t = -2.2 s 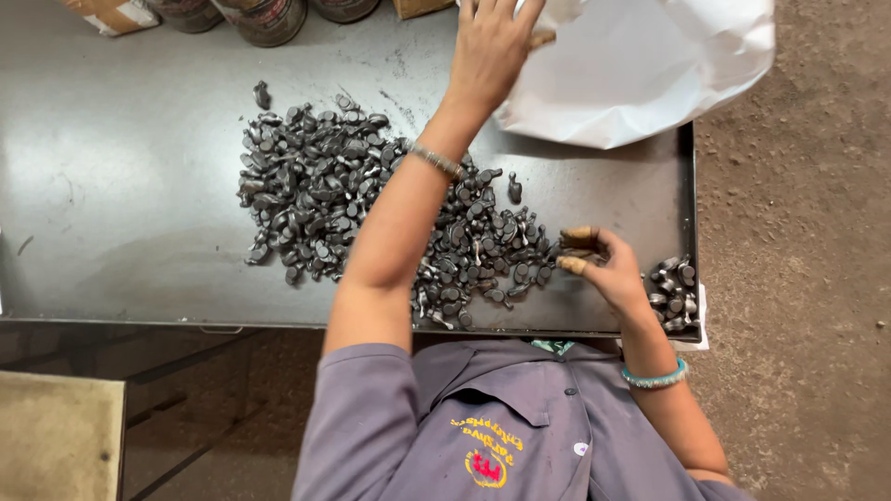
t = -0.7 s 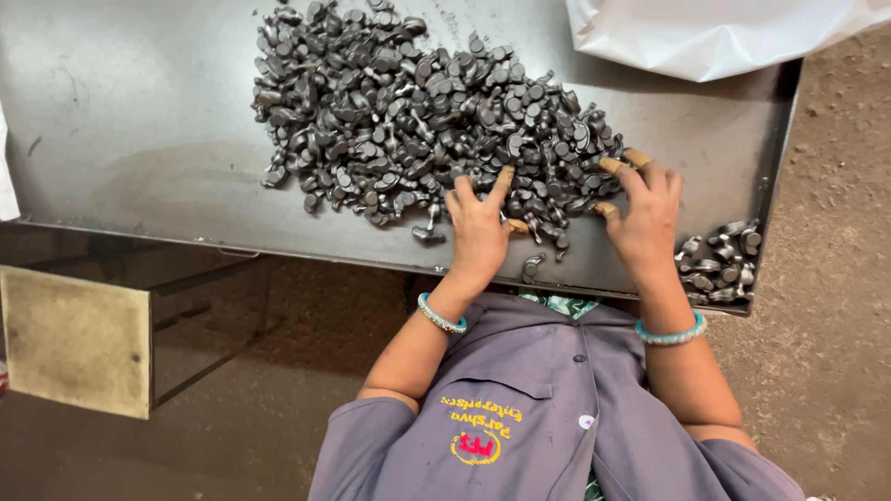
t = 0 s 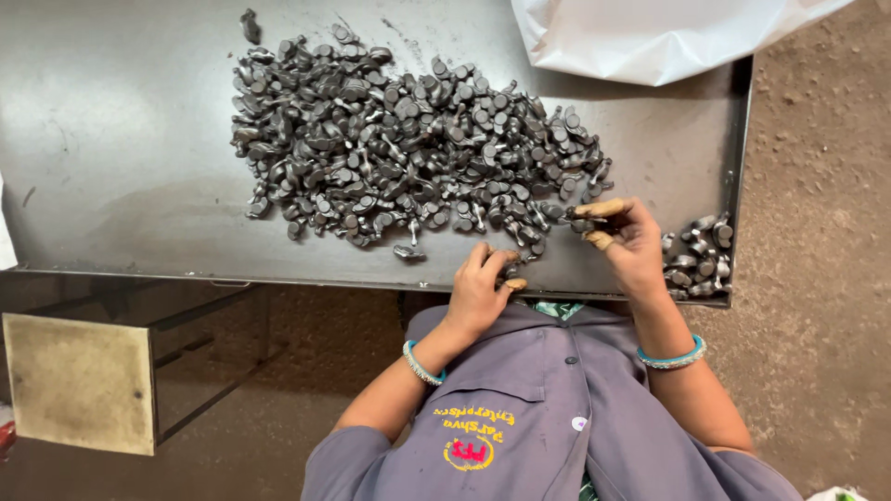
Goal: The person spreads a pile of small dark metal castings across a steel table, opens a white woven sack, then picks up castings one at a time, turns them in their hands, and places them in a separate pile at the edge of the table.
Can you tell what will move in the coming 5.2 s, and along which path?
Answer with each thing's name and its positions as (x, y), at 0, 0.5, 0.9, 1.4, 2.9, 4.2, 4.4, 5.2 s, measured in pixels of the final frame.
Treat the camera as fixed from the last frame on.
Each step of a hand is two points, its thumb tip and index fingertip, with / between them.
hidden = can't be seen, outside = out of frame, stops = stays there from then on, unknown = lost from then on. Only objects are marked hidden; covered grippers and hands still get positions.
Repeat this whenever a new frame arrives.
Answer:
small dark metal casting: (579, 218) (568, 232) (568, 240) hidden hidden hidden hidden hidden
left hand: (519, 278)/(515, 254) (553, 249)/(553, 218) (548, 249)/(549, 236) (577, 176)/(565, 159) (515, 262)/(507, 227) (545, 253)/(536, 211) (555, 258)/(563, 225) (541, 248)/(534, 216)
right hand: (587, 235)/(595, 213) (590, 239)/(594, 220) (584, 238)/(579, 233) (591, 224)/(595, 196) (607, 240)/(595, 228) (597, 238)/(596, 232) (593, 238)/(588, 236) (575, 219)/(581, 200)

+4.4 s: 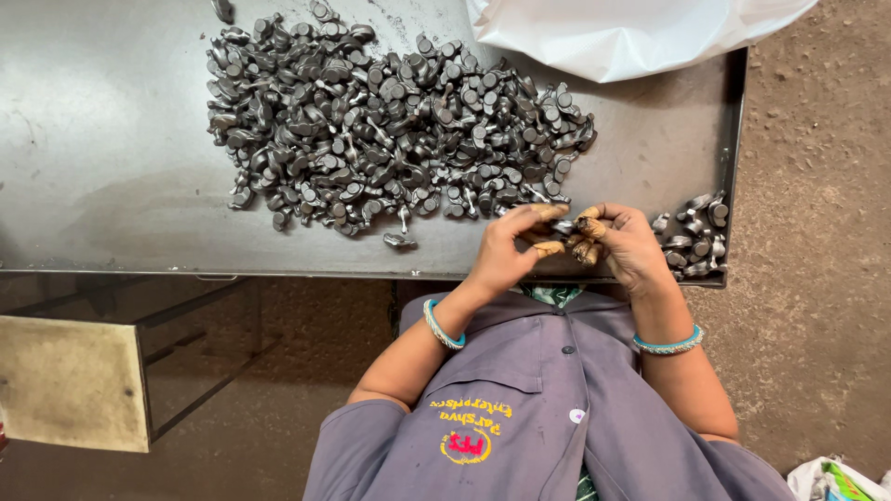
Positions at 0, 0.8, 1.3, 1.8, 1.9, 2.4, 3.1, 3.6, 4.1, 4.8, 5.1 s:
small dark metal casting: hidden (545, 200) (554, 217) (546, 226) (572, 173) hidden hidden hidden hidden hidden hidden
left hand: (548, 244)/(556, 209) (534, 234)/(526, 201) (539, 231)/(543, 205) (535, 237)/(523, 215) (529, 236)/(512, 211) (522, 251)/(507, 207) (537, 244)/(530, 208) (510, 239)/(499, 211) (522, 245)/(517, 210) stops
right hand: (587, 222)/(582, 220) (568, 203)/(574, 183) (579, 221)/(575, 208) (567, 215)/(576, 208) (577, 195)/(590, 183) (565, 221)/(557, 199) (593, 217)/(580, 200) (540, 220)/(551, 183) (585, 204)/(580, 193) (555, 233)/(554, 187) (563, 242)/(565, 211)

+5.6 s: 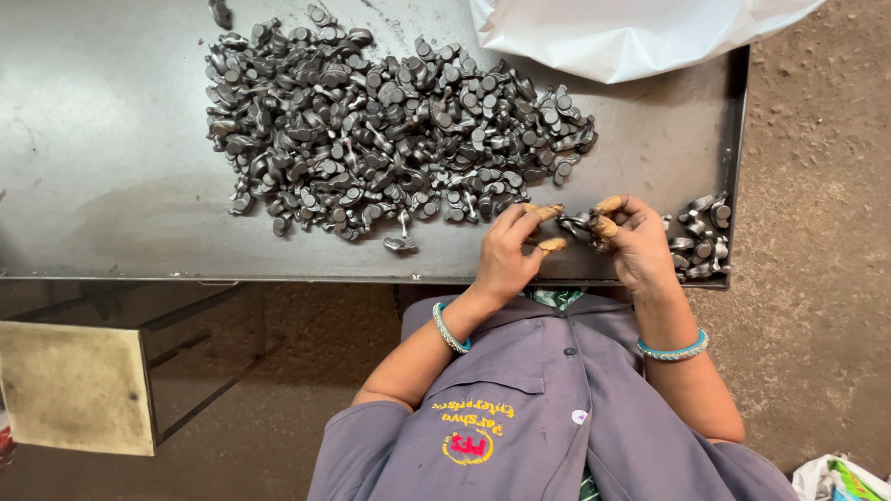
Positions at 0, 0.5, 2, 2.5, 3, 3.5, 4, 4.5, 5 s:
small dark metal casting: hidden hidden hidden (542, 211) (582, 215) (566, 221) (562, 201) hidden hidden
left hand: (550, 242)/(550, 211) (546, 230)/(555, 217) (540, 237)/(537, 200) (517, 231)/(516, 191) (544, 238)/(542, 206) (548, 232)/(552, 215) (549, 188)/(542, 177) (528, 139)/(516, 109) (516, 206)/(505, 185)
right hand: (596, 219)/(602, 208) (596, 217)/(587, 220) (579, 243)/(575, 227) (537, 230)/(554, 198) (595, 225)/(602, 202) (582, 222)/(574, 211) (568, 209)/(573, 197) (535, 231)/(538, 207) (551, 239)/(552, 219)

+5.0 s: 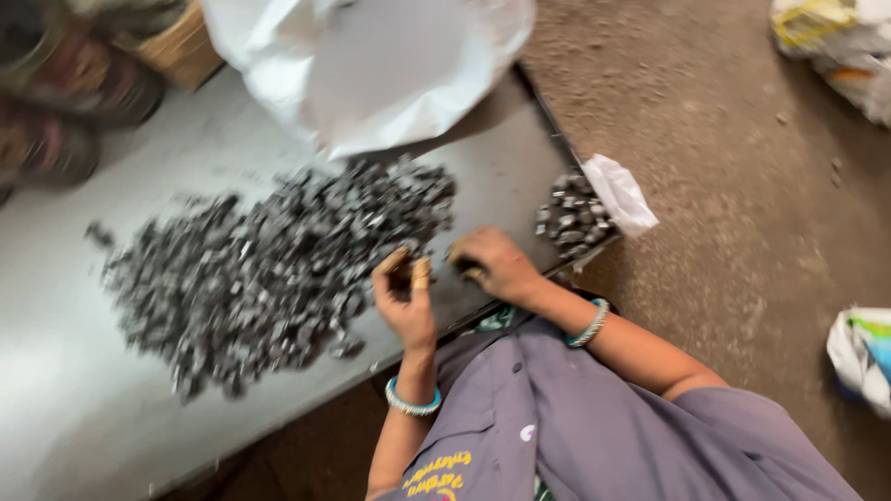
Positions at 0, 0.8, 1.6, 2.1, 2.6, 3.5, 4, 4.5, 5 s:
small dark metal casting: hidden (479, 247) (471, 247) (650, 157) (702, 196) hidden hidden hidden hidden
small dark metal casting: hidden hidden hidden hidden hidden hidden hidden (462, 242) (462, 265)
left hand: (421, 264)/(402, 252) (408, 291)/(386, 282) (423, 286)/(396, 264) (450, 289)/(430, 269) (465, 294)/(454, 275) (420, 289)/(378, 255) (437, 280)/(407, 251) (455, 263)/(446, 250) (450, 272)/(446, 265)
right hand: (468, 274)/(457, 258) (484, 233)/(473, 237) (480, 236)/(464, 244) (643, 159)/(652, 147) (710, 159)/(727, 155) (440, 267)/(420, 250) (461, 257)/(454, 248) (476, 232)/(470, 222) (476, 259)/(474, 250)

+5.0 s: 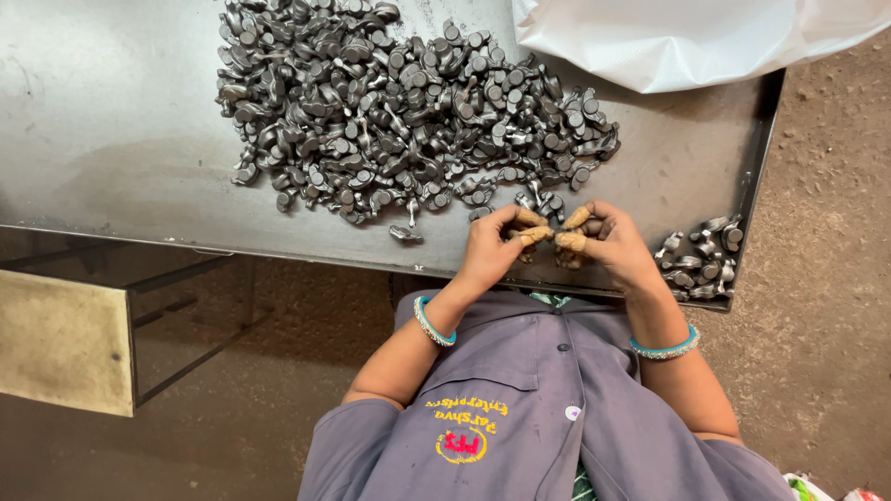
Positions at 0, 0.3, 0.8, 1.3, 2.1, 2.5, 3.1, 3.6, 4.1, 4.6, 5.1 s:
small dark metal casting: hidden hidden hidden hidden (553, 219) (584, 223) hidden hidden hidden hidden hidden
small dark metal casting: hidden hidden hidden hidden hidden hidden (516, 212) (559, 223) hidden hidden hidden
small dark metal casting: hidden hidden hidden hidden hidden hidden hidden (529, 192) (529, 192) (548, 204) hidden
left hand: (540, 230)/(540, 220) (524, 222)/(515, 196) (525, 239)/(523, 196) (520, 234)/(529, 202) (511, 232)/(512, 198) (512, 232)/(506, 188) (494, 229)/(492, 175) (510, 234)/(502, 194) (513, 237)/(501, 197) (508, 236)/(487, 176) (513, 242)/(499, 171)
right hand: (570, 234)/(573, 224) (588, 198)/(603, 170) (572, 248)/(574, 220) (577, 233)/(578, 212) (554, 234)/(567, 209) (596, 227)/(582, 213) (516, 231)/(515, 195) (571, 225)/(567, 207) (580, 182)/(589, 154) (562, 206)/(566, 197) (585, 181)/(604, 139)

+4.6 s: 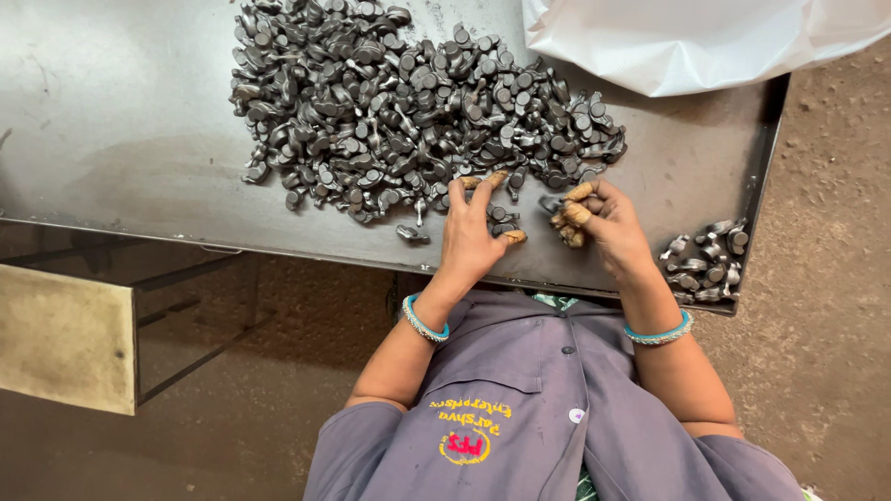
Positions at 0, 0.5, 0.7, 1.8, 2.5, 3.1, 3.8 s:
small dark metal casting: hidden hidden (556, 185) (614, 112) hidden hidden hidden
left hand: (514, 237)/(494, 178) (519, 243)/(507, 172) (518, 243)/(510, 179) (523, 247)/(522, 204) (544, 237)/(534, 191) (544, 233)/(539, 201) (531, 222)/(534, 192)
right hand: (568, 208)/(571, 199) (592, 182)/(611, 142) (557, 202)/(558, 169) (599, 182)/(605, 152) (587, 202)/(590, 188) (591, 209)/(591, 184) (565, 202)/(566, 191)

